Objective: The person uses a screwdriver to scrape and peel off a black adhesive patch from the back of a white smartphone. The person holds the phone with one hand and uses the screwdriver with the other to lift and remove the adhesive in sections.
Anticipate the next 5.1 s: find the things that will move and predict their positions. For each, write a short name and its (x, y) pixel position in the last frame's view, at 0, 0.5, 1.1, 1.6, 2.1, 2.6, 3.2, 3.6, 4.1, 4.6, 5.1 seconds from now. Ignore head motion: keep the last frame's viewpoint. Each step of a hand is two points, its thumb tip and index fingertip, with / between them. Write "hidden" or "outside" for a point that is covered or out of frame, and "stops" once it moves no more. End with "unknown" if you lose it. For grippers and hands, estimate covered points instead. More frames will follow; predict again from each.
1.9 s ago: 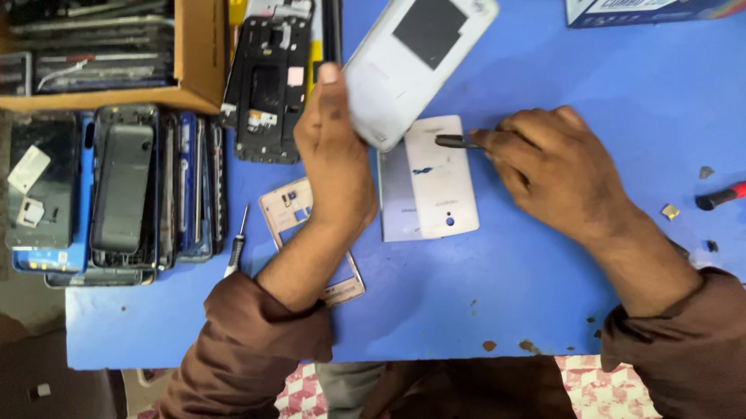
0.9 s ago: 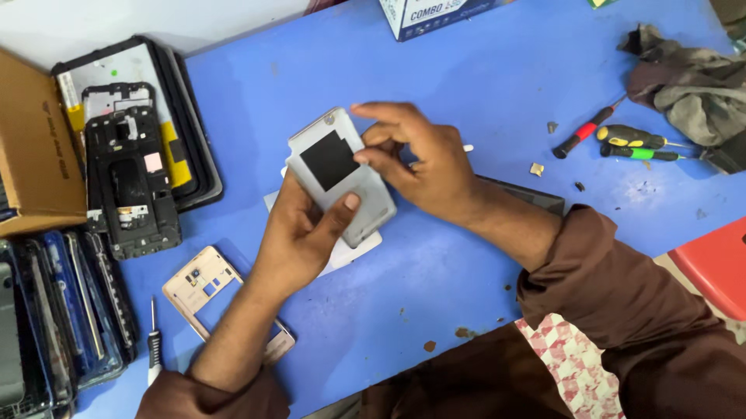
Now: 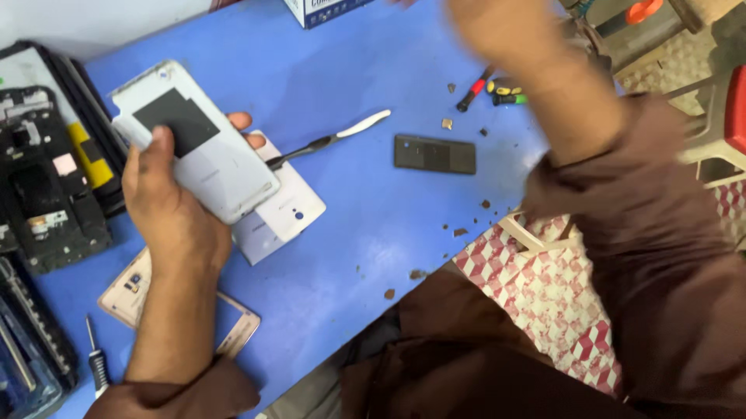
white phone back cover: (196, 142) (217, 156) (204, 152) (208, 153) (205, 153) (207, 153) (223, 158) stops
red and black screwdriver: (476, 90) (476, 90) (476, 90) (476, 90) (476, 90) (476, 90) (476, 90) (476, 90) (476, 90) (476, 90) (457, 87)
black adhesive patch: (178, 121) (203, 135) (190, 132) (193, 129) (190, 131) (193, 132) (211, 137) stops
left hand: (158, 128)/(187, 107) (169, 130)/(210, 121) (166, 129)/(196, 122) (172, 127)/(195, 118) (168, 127)/(180, 124) (165, 128)/(176, 122) (171, 132)/(216, 121) (171, 136)/(221, 121) (165, 134)/(224, 120) (150, 129)/(222, 119) (145, 133)/(229, 121)
right hand: (382, 9)/outside (465, 160)/(461, 134) (480, 121)/(480, 120) (469, 118)/(467, 103) (465, 131)/(461, 112) (478, 129)/(471, 107) (546, 70)/(529, 58) (520, 81)/(521, 66) (495, 89)/(485, 77) (488, 83)/(487, 76) (457, 114)/(444, 101)

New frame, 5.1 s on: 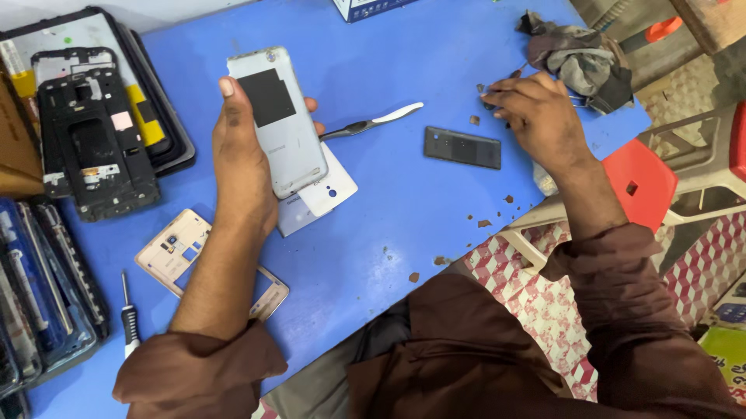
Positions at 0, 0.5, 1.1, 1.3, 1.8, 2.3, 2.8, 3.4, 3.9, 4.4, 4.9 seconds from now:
white phone back cover: (279, 120) (275, 132) (240, 127) (247, 119) (244, 127) (225, 129) (230, 128) (236, 126) (243, 133) (254, 147) (237, 139)
red and black screwdriver: (504, 86) (524, 70) (290, 128) (299, 132) (303, 144) (315, 159) (317, 155) (317, 155) (322, 163) (309, 147) (299, 156)
black adhesive patch: (268, 97) (264, 107) (224, 106) (235, 99) (232, 114) (212, 115) (217, 116) (224, 115) (232, 123) (239, 133) (221, 123)
left hand: (216, 74)/(285, 84) (203, 97)/(297, 97) (172, 105)/(252, 89) (213, 99)/(276, 104) (155, 129)/(265, 103) (134, 128)/(246, 113) (153, 120)/(256, 116) (172, 121)/(264, 118) (184, 130)/(270, 123) (185, 140)/(268, 144) (157, 131)/(248, 120)
right hand: (497, 114)/(488, 98) (551, 79)/(573, 51) (319, 128)/(317, 121) (314, 144)/(307, 120) (317, 162)/(291, 127) (315, 173)/(291, 138) (314, 167)/(291, 134) (316, 165)/(287, 132) (321, 170)/(289, 137) (318, 158)/(296, 131) (319, 168)/(291, 149)

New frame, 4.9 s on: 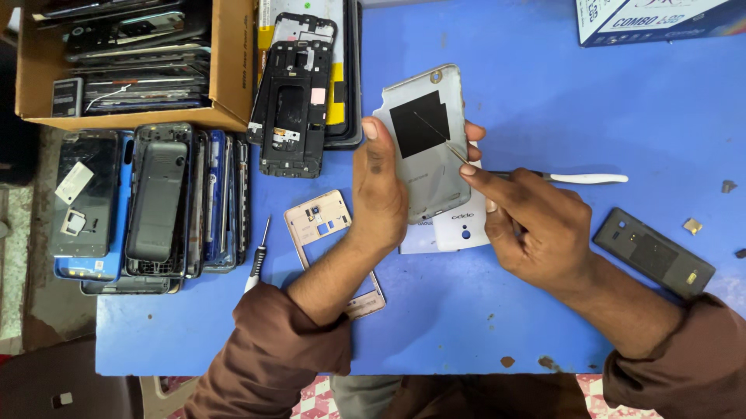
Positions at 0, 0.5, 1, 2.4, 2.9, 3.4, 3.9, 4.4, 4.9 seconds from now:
white phone back cover: (427, 144) (437, 149) (450, 159) (449, 159) (458, 166) (469, 175) (453, 164) stops
red and black screwdriver: (478, 180) (463, 160) (462, 157) (489, 192) (492, 191) (468, 162) stops
black adhesive patch: (420, 123) (432, 132) (446, 144) (445, 143) (455, 152) (466, 159) (451, 145) stops
left hand: (361, 123)/(447, 118) (380, 133)/(468, 135) (400, 140)/(431, 175) (402, 148)/(417, 184) (418, 155)/(422, 189) (430, 157)/(429, 193) (404, 139)/(412, 182) (406, 136)/(418, 185) (405, 134)/(419, 183)
right hand: (492, 195)/(473, 169) (487, 198)/(469, 165) (496, 196)/(474, 163) (489, 192)/(481, 159) (492, 192)/(486, 158) (493, 190)/(487, 160) (497, 188)/(489, 156) (496, 194)/(480, 159) (498, 190)/(486, 154)

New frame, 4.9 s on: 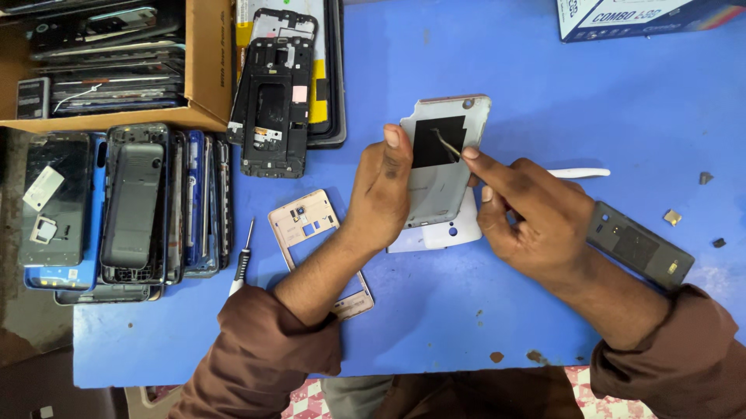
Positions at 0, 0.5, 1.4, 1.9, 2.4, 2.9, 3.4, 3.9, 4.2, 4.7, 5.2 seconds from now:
white phone back cover: (441, 159) (438, 160) (447, 166) (448, 170) (439, 160) (415, 133) (415, 135) (432, 143) (437, 147) (448, 155) (451, 161)
red and black screwdriver: (458, 154) (453, 154) (461, 155) (457, 158) (465, 156) (450, 141) (450, 142) (453, 140) (455, 142) (456, 143) (464, 141)
black adhesive patch: (437, 141) (435, 142) (445, 149) (446, 152) (437, 141) (408, 113) (408, 116) (425, 125) (431, 131) (441, 139) (445, 146)
left hand: (391, 129)/(406, 178) (386, 131)/(402, 181) (394, 140)/(458, 163) (397, 152)/(450, 160) (379, 140)/(442, 149) (354, 109)/(439, 98) (355, 118)/(444, 107) (381, 139)/(456, 120) (389, 145)/(465, 127) (416, 159)/(453, 141) (419, 153)/(455, 138)

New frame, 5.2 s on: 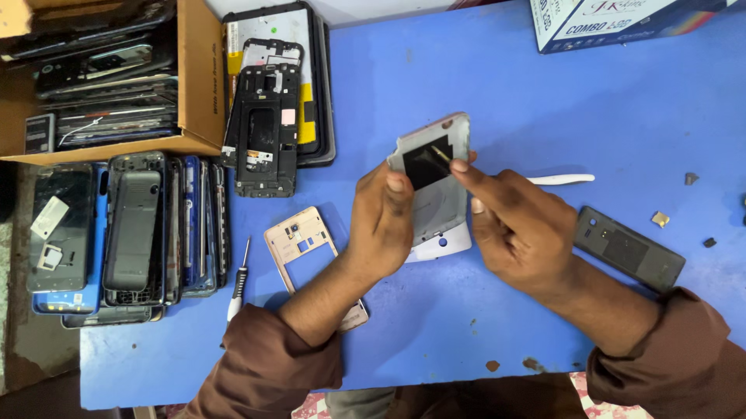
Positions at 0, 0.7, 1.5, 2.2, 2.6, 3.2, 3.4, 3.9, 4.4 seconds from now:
white phone back cover: (434, 177) (398, 155) (427, 178) (428, 179) (413, 169) (444, 188) (454, 196) stops
red and black screwdriver: (445, 157) (432, 159) (440, 166) (442, 172) (484, 147) (531, 161) (522, 166) (515, 165) (515, 165)
black adhesive patch: (427, 163) (388, 137) (420, 165) (422, 161) (404, 148) (442, 174) (451, 181) stops
left hand: (399, 172)/(439, 153) (335, 141)/(415, 125) (391, 191)/(432, 158) (386, 168)/(431, 164) (352, 145)/(428, 130) (419, 175)/(439, 175) (428, 192)/(453, 166) (432, 195)/(454, 168) (434, 203)/(456, 176)
right hand: (473, 194)/(460, 162) (465, 195)/(446, 161) (472, 198)/(456, 165) (472, 202)/(461, 175) (496, 187)/(487, 158) (473, 192)/(488, 168) (471, 192)/(484, 176) (462, 195)/(483, 178) (468, 188)/(484, 176)

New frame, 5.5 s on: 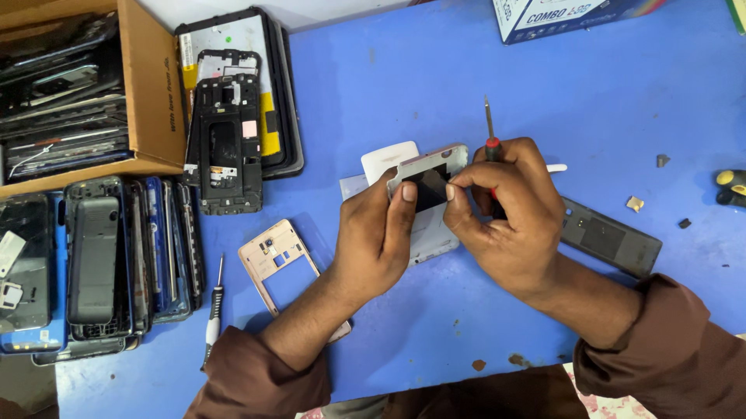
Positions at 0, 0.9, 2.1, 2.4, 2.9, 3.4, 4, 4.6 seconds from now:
white phone back cover: (430, 204) (429, 200) (424, 200) (425, 199) (415, 196) (408, 188) (409, 189) (416, 183)
red and black screwdriver: (493, 151) (494, 151) (496, 151) (499, 151) (479, 197) (500, 193) (501, 167) (489, 155)
black adhesive patch: (429, 187) (430, 183) (422, 185) (423, 183) (414, 184) (406, 177) (410, 178) (416, 175)
left hand: (407, 187)/(418, 186) (409, 186)/(418, 197) (397, 184)/(401, 200) (398, 183)/(398, 206) (383, 183)/(397, 189) (372, 180)/(381, 203) (378, 184)/(393, 196) (423, 189)/(413, 184)
right hand: (448, 183)/(462, 174) (435, 192)/(457, 162) (447, 184)/(462, 174) (449, 185)/(464, 176) (434, 223)/(443, 210) (453, 216)/(458, 200) (448, 194)/(459, 175) (456, 173)/(455, 162)

